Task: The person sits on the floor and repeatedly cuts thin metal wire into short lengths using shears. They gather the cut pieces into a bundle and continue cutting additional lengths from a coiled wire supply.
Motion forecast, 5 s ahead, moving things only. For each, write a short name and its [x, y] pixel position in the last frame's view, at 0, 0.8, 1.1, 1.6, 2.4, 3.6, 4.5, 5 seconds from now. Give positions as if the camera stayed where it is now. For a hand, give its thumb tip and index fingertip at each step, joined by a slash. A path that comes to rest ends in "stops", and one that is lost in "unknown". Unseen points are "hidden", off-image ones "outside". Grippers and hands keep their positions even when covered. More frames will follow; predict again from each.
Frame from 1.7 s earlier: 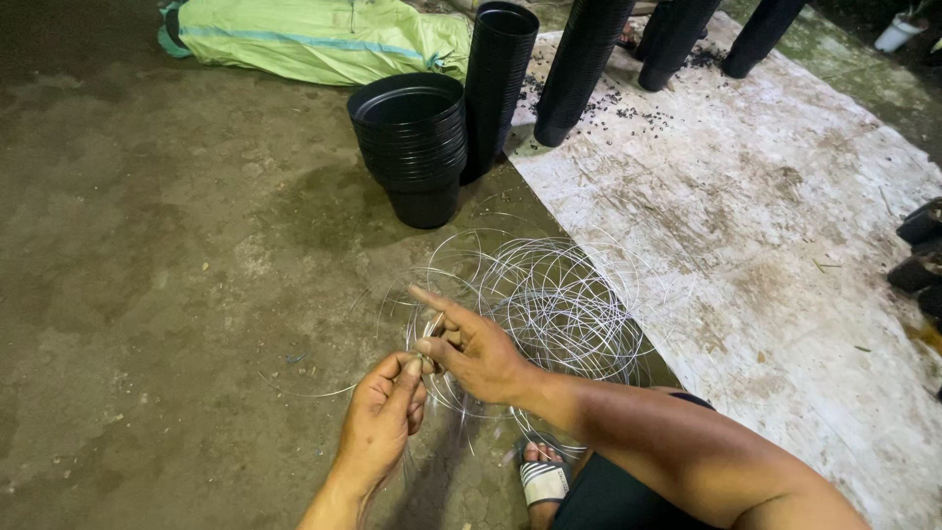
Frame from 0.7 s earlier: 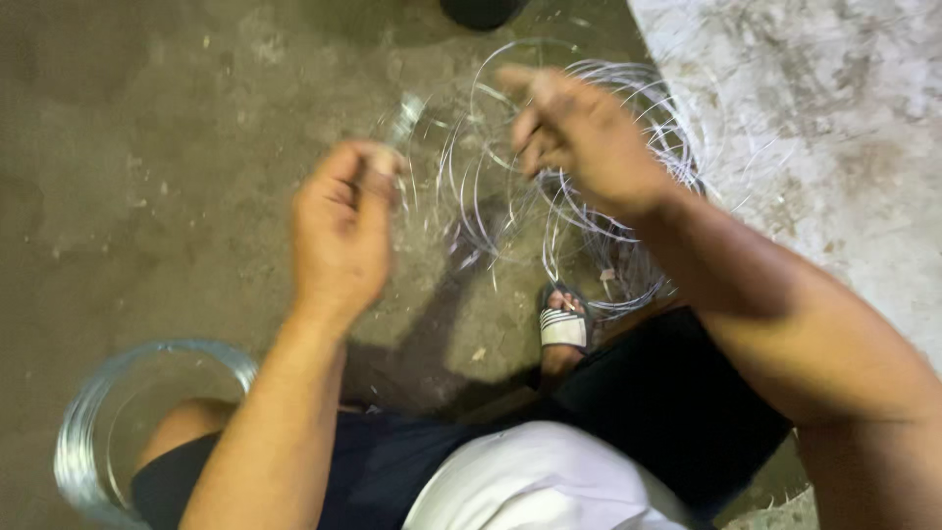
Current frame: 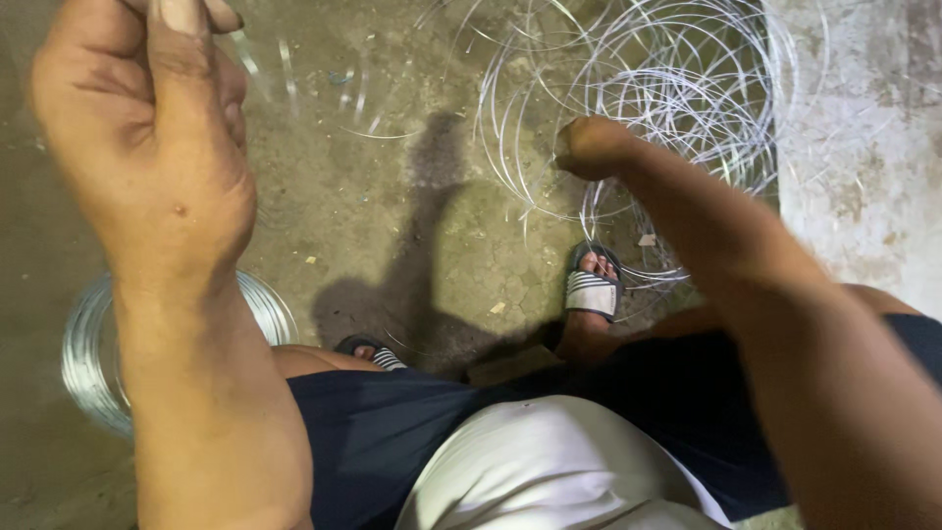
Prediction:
bundle of cut wire lengths: [243, 59] outside outside outside outside [526, 120] [515, 115] [516, 119]
left hand: [182, 14]/[224, 66] [176, 8]/[216, 47] [177, 16]/[215, 42] [184, 15]/[226, 38] [338, 39]/[357, 56] [520, 140]/[532, 163] [507, 142]/[508, 158] [504, 143]/[501, 156]
right hand: [559, 162]/[567, 148] [515, 197]/[520, 189] [507, 164]/[509, 163] outside [693, 104]/[681, 90] [682, 87]/[681, 70] [681, 62]/outside [653, 35]/[638, 12]

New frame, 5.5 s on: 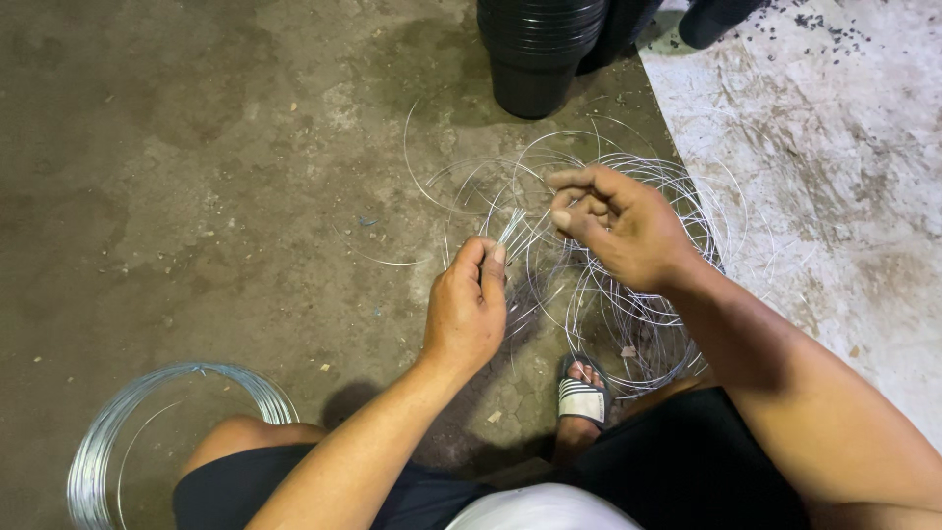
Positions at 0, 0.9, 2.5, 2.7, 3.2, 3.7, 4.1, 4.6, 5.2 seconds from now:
bundle of cut wire lengths: [505, 238] [500, 233] [397, 285] [371, 285] [365, 276] [351, 169] [352, 166] [361, 169] [360, 166]
left hand: [500, 251]/[500, 265] [495, 246]/[495, 258] [395, 186]/[408, 219] [366, 177]/[379, 208] [337, 178]/[352, 204] [346, 182]/[361, 198] [349, 180]/[364, 203] stops
right hand: [559, 215]/[548, 187] [544, 224]/[541, 186] [592, 196]/[601, 203] [555, 276]/[572, 272] [501, 319]/[530, 328] [500, 318]/[508, 320] [511, 313]/[521, 317] [505, 314]/[516, 318] [513, 309]/[525, 312]

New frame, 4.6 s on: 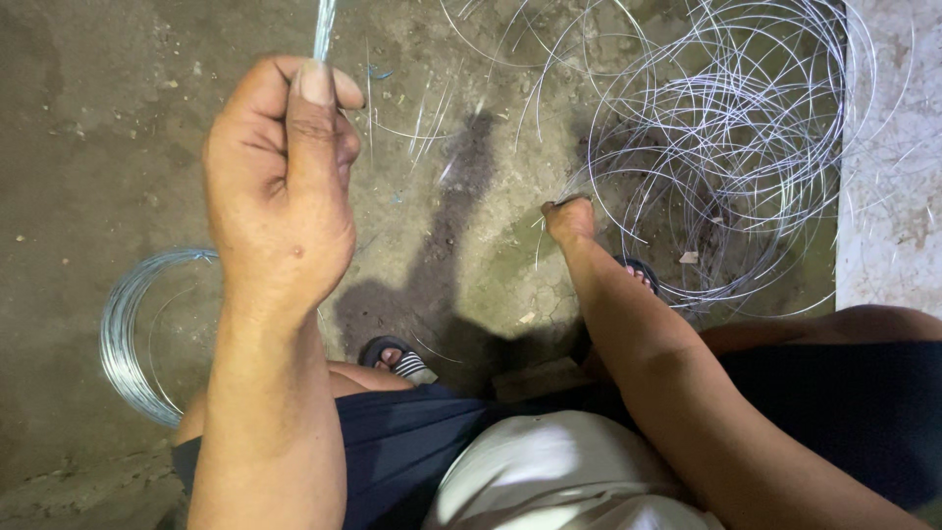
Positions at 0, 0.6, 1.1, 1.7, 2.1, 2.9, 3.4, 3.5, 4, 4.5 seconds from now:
bundle of cut wire lengths: [322, 41] [322, 34] [299, 34] [349, 47] [297, 44] [494, 139] [529, 187] [527, 179] [513, 171] [511, 180]
left hand: [317, 75]/[352, 113] [316, 72]/[350, 110] [290, 75]/[330, 103] [332, 97]/[362, 126] [287, 96]/[324, 123] [479, 183]/[492, 192] [517, 220]/[521, 241] [514, 219]/[522, 238] [500, 214]/[508, 231] [497, 218]/[506, 235]
right hand: [545, 204]/[557, 208] [556, 199]/[569, 201] [572, 193]/[566, 195] [897, 31]/[893, 20] outside [583, 275]/[580, 271] [635, 190]/[644, 119] [706, 136]/[706, 55] [694, 53]/[665, 35] [691, 66]/outside

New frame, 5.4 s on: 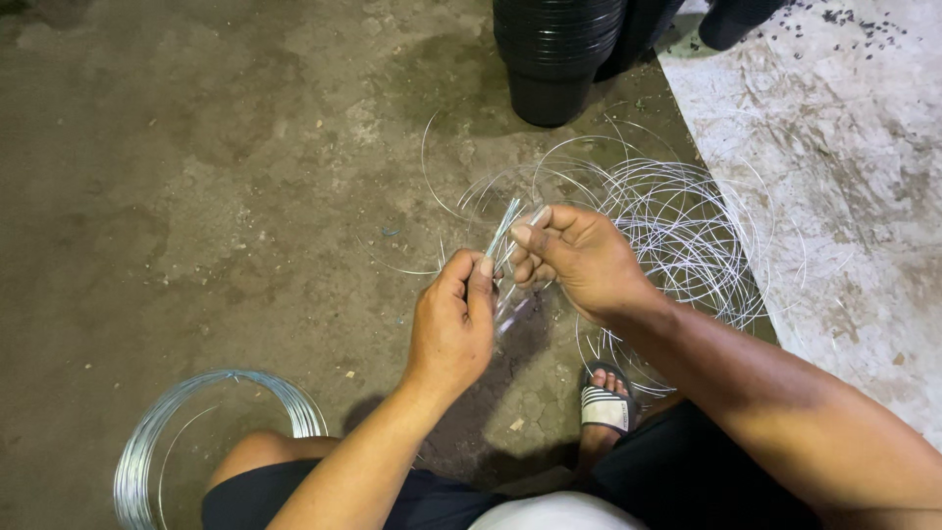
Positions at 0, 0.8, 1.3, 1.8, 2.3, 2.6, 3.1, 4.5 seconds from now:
bundle of cut wire lengths: [497, 241] [502, 237] [505, 229] [503, 237] [387, 301] [364, 305] [363, 300] [374, 179]
left hand: [488, 264]/[490, 281] [492, 264]/[497, 282] [488, 257]/[501, 270] [493, 259]/[511, 275] [344, 216]/[358, 240] [310, 223]/[325, 234] [309, 217]/[326, 234] [366, 205]/[381, 221]
right hand: [519, 228]/[518, 240] [512, 243]/[513, 192] [522, 236]/[505, 218] [522, 221]/[523, 242] [612, 216]/[618, 217] [610, 298]/[620, 298] [586, 314]/[607, 304] [750, 182]/[756, 190]

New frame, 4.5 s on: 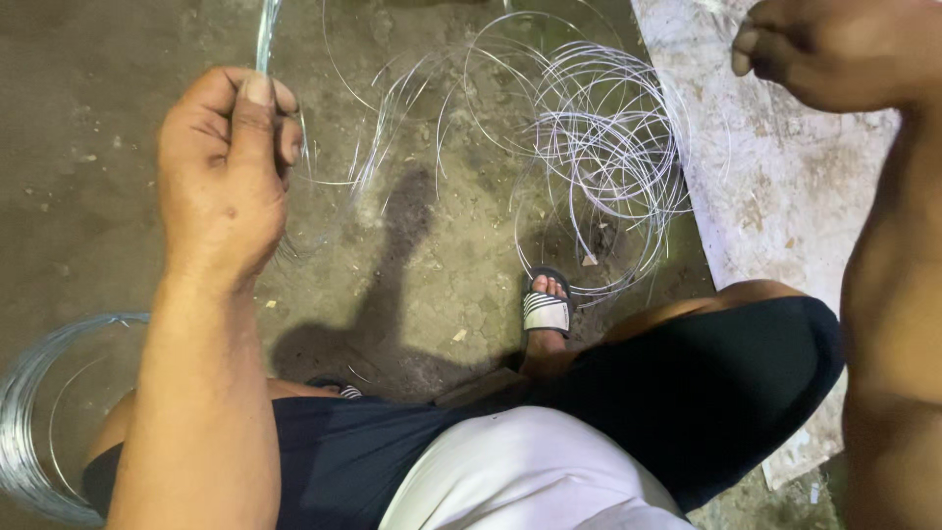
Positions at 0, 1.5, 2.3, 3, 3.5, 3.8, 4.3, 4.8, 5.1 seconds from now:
bundle of cut wire lengths: [265, 47] [448, 142] [412, 137] [412, 139] [400, 129] [394, 129] [403, 135] [411, 136] [400, 133]
left hand: [260, 90]/[287, 115] [437, 176]/[442, 187] [405, 171]/[413, 182] [406, 171]/[412, 188] [397, 168]/[405, 181] [393, 163]/[405, 175] [402, 167]/[409, 182] [407, 169]/[414, 187] [400, 168]/[407, 182]
right hand: [746, 54]/[747, 67] [493, 180]/[490, 164] [588, 68]/[573, 55] [522, 131]/[514, 109] [541, 53]/outside [527, 73]/[505, 23] [474, 98]/[471, 90] [475, 108]/[478, 108] [509, 60]/[502, 22]

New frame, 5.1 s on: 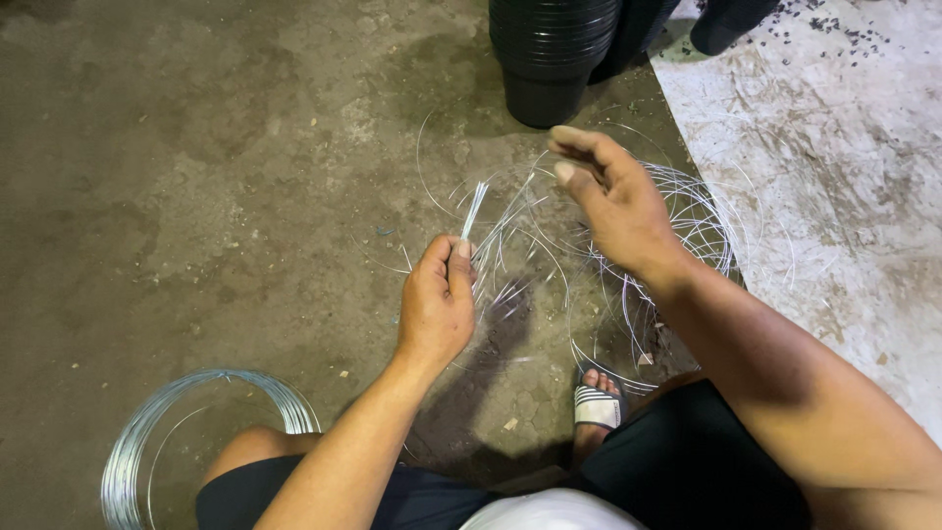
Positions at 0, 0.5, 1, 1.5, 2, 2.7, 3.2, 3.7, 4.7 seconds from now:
bundle of cut wire lengths: [469, 222] [473, 230] [489, 231] [501, 239] [500, 238] [456, 217] [471, 345] [463, 357] [467, 236]
metal shears: hidden hidden hidden hidden hidden hidden outside [646, 513] [812, 219]
left hand: [467, 248]/[471, 260] [469, 252]/[471, 259] [481, 253]/[483, 265] [490, 264]/[504, 280] [490, 261]/[508, 274] [454, 234]/[460, 246] [444, 254]/[445, 266] [430, 250]/[423, 278] [456, 257]/[470, 274]
right hand: [558, 174]/[554, 147] [493, 230]/[488, 240] [503, 227]/[496, 239] [497, 242]/[493, 250] [507, 222]/[497, 175] [740, 274]/[740, 266] outside [648, 522]/[654, 524] [776, 277]/[769, 307]

